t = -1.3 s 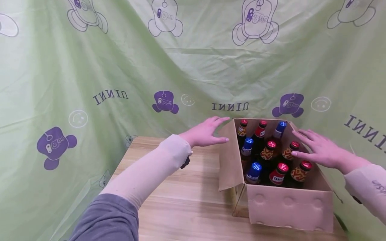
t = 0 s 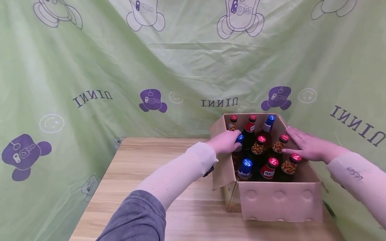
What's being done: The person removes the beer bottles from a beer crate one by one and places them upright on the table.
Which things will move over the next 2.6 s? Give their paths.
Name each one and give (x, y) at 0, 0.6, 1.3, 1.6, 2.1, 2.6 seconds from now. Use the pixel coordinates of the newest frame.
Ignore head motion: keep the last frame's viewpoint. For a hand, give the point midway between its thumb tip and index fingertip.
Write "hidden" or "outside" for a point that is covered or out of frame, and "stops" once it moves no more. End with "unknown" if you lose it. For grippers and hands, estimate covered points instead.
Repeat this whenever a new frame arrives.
clear beer bottle with blue cap: (238, 150) (237, 150) (237, 151) (238, 149) (239, 138) (237, 120)
left hand: (241, 140) (241, 141) (241, 141) (243, 137) (247, 118) (243, 79)

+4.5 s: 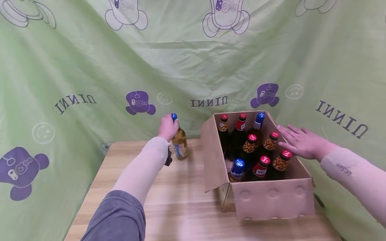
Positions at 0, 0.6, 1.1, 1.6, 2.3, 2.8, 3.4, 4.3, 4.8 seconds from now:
clear beer bottle with blue cap: (179, 139) (181, 141) (189, 142) stops
clear beer bottle with blue cap: (238, 171) (238, 171) (238, 171) (237, 172) (235, 163) (236, 146) (205, 120) (159, 145) (158, 147)
left hand: (175, 118) (179, 113) (233, 141) (242, 169) (244, 150) (243, 109) (210, 74) (153, 113) (150, 121)

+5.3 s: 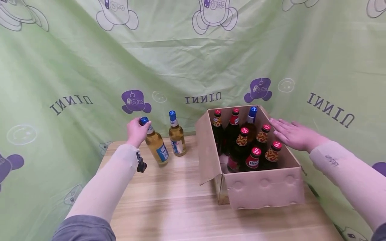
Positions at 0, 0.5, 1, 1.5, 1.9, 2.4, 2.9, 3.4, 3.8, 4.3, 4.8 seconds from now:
clear beer bottle with blue cap: (155, 144) (159, 142) (162, 138) (165, 136) stops
green beer bottle with gold neck label: (218, 130) (218, 130) (218, 130) (218, 130) (218, 130) (218, 130) (219, 132) (219, 136) (219, 133) (216, 112) (184, 95)
left hand: (147, 121) (151, 121) (154, 118) (155, 115) (164, 102) (213, 110) (219, 118) (221, 121) (221, 114) (218, 74) (188, 50)

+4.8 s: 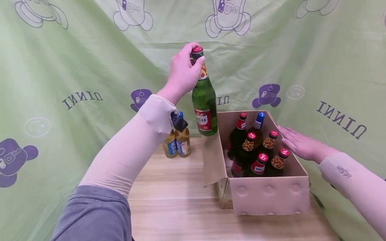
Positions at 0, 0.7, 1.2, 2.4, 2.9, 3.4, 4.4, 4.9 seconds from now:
green beer bottle with gold neck label: (204, 98) (158, 141) (147, 145) (153, 138) stops
green beer bottle with red neck label: (258, 167) (258, 167) (258, 167) (258, 167) (258, 167) (258, 167) (253, 163) (245, 132)
left hand: (203, 53) (153, 111) (140, 121) (146, 117) (190, 104) (262, 156) (261, 156) (250, 89)

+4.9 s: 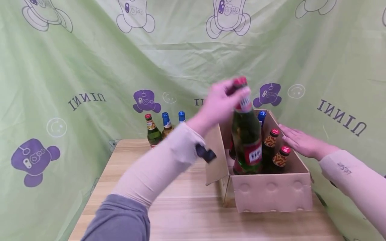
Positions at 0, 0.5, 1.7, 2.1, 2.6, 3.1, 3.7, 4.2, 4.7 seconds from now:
green beer bottle with red neck label: (246, 131) (173, 127) (137, 151) (135, 152) (140, 146) (146, 142) (148, 140) (152, 141) (161, 144)
left hand: (251, 87) (172, 83) (123, 130) (120, 133) (125, 129) (130, 125) (132, 123) (133, 128) unknown

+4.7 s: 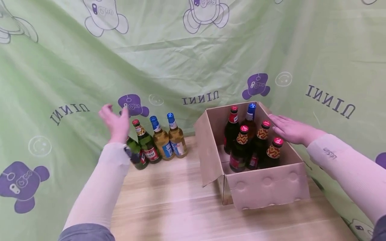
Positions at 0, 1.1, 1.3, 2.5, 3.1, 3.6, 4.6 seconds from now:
green beer bottle with gold neck label: (239, 150) (239, 156) (238, 155) (179, 104) (168, 144) (171, 157) (172, 150)

